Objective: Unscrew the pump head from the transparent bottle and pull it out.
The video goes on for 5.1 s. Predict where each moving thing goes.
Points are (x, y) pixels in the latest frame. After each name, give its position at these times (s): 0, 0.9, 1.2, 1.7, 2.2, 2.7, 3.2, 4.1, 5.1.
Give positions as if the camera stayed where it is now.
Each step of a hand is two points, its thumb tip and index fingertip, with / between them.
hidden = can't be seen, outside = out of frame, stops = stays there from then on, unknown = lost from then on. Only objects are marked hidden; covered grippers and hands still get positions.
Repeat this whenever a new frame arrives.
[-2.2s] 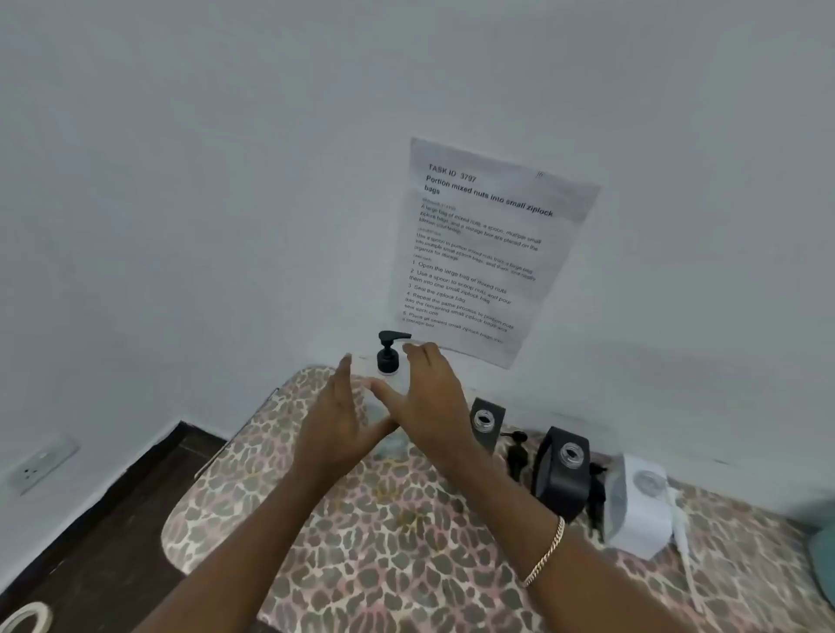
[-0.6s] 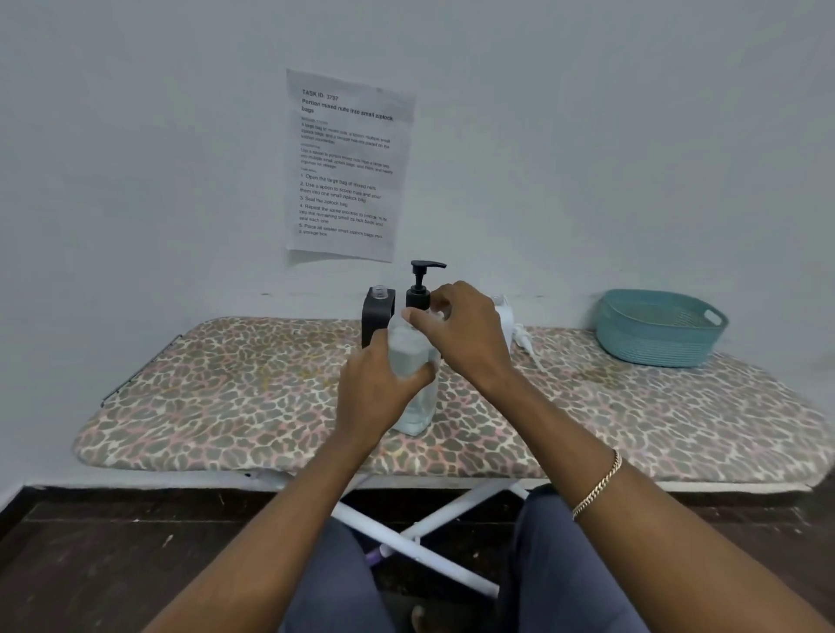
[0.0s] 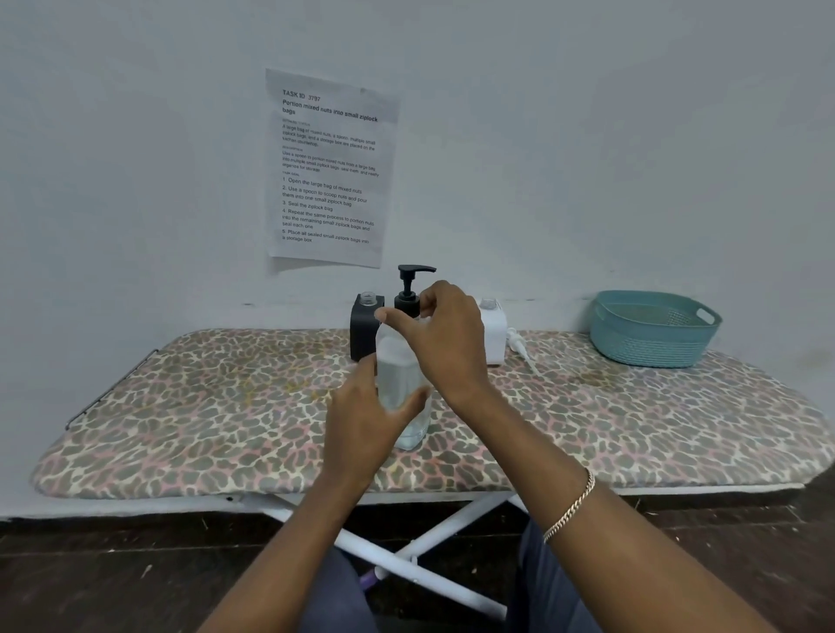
black pump head with tube: (407, 299) (410, 292) (412, 294) (413, 294) (411, 297) (411, 298) (412, 299) (413, 294) (423, 164)
left hand: (427, 383)/(389, 354) (425, 386)/(395, 353) (427, 385)/(395, 351) (426, 385)/(394, 354) (425, 385)/(395, 352) (427, 385)/(395, 350) (427, 386)/(395, 350) (429, 385)/(395, 351) (426, 335)/(378, 293)
right hand: (378, 307)/(418, 318) (395, 306)/(402, 298) (378, 299)/(404, 285) (392, 300)/(401, 272) (404, 300)/(400, 282) (414, 294)/(411, 274) (423, 304)/(408, 287) (401, 309)/(414, 285) (431, 180)/(430, 147)

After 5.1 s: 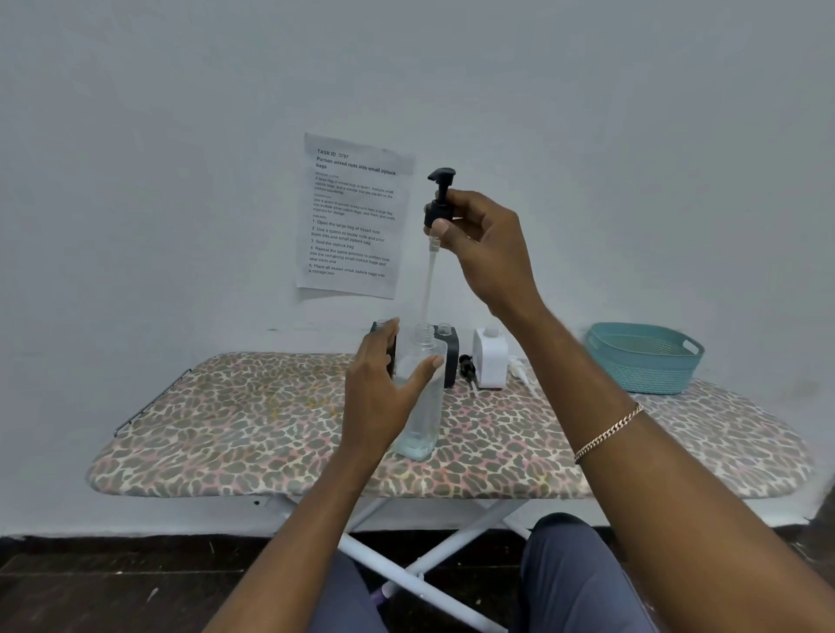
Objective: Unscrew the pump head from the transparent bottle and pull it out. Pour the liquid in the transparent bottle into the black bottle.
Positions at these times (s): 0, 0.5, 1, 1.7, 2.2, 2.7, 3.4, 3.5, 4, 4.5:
transparent bottle: (419, 395) (416, 380) (416, 380) (416, 380) (416, 380) (416, 380) (416, 380) (416, 380) (420, 387) (365, 367)
black pump head with tube: (438, 218) (444, 145) (365, 163) (287, 309) (294, 380) (293, 388) stops
left hand: (438, 353)/(397, 318) (428, 336)/(390, 300) (367, 318)/(363, 305) (309, 400)/(308, 398) (295, 443)/(293, 448) (296, 444)/(286, 449) (403, 380)/(366, 353) (425, 388)/(378, 350) (448, 401)/(407, 365) (391, 378)/(349, 348)
right hand: (444, 229)/(443, 203) (451, 156)/(446, 124) (373, 172)/(365, 153) (290, 303)/(293, 311) (302, 369)/(300, 372) (294, 389)/(302, 387) (389, 280)/(396, 269) (426, 297)/(434, 288) (445, 356)/(423, 379) (389, 340)/(368, 357)

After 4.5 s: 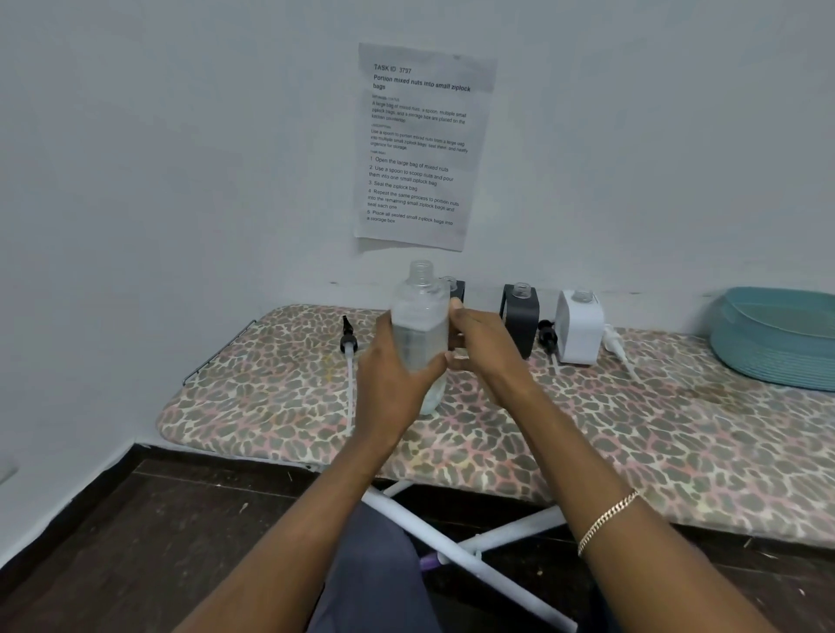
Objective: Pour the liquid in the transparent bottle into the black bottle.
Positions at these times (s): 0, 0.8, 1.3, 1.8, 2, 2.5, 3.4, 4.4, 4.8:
transparent bottle: (420, 338) (404, 343) (404, 341) (403, 341) (404, 344) (411, 351) (448, 357) (460, 369) (455, 369)
black square bottle: (455, 309) (455, 309) (448, 300) (444, 296) (447, 288) (511, 312) (552, 390) (547, 405) (544, 406)
left hand: (451, 351)/(404, 313) (434, 357)/(383, 317) (433, 359)/(384, 319) (433, 360)/(387, 319) (432, 360)/(388, 324) (438, 366)/(399, 330) (465, 385)/(427, 334) (457, 406)/(445, 343) (447, 403)/(450, 342)
right hand: (451, 305)/(425, 323) (435, 283)/(454, 300) (430, 292)/(464, 286) (430, 293)/(448, 307) (431, 288)/(453, 304) (506, 318)/(521, 332) (535, 397)/(559, 372) (524, 411)/(556, 392) (520, 413)/(550, 393)

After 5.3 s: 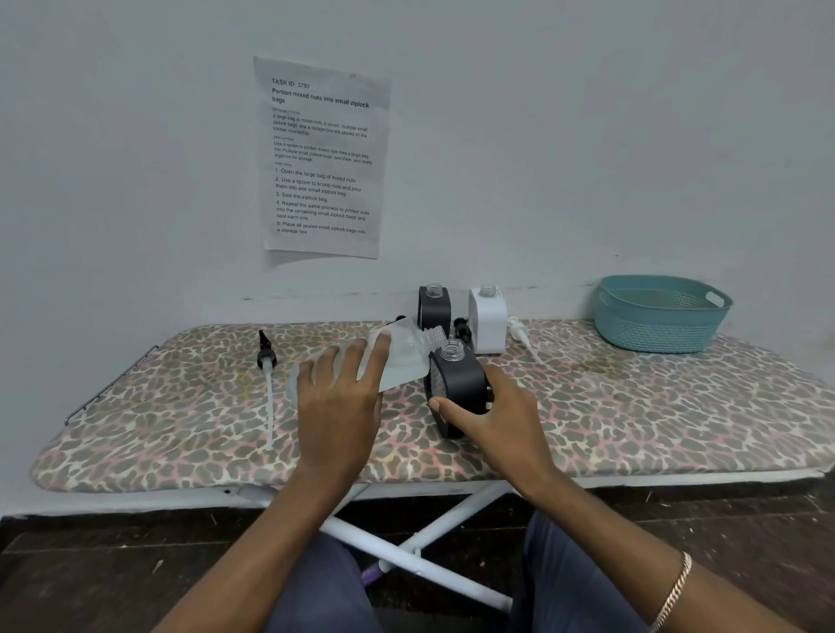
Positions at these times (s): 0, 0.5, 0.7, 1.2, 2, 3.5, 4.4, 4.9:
left hand: (361, 393)/(370, 336) (351, 384)/(372, 328) stops

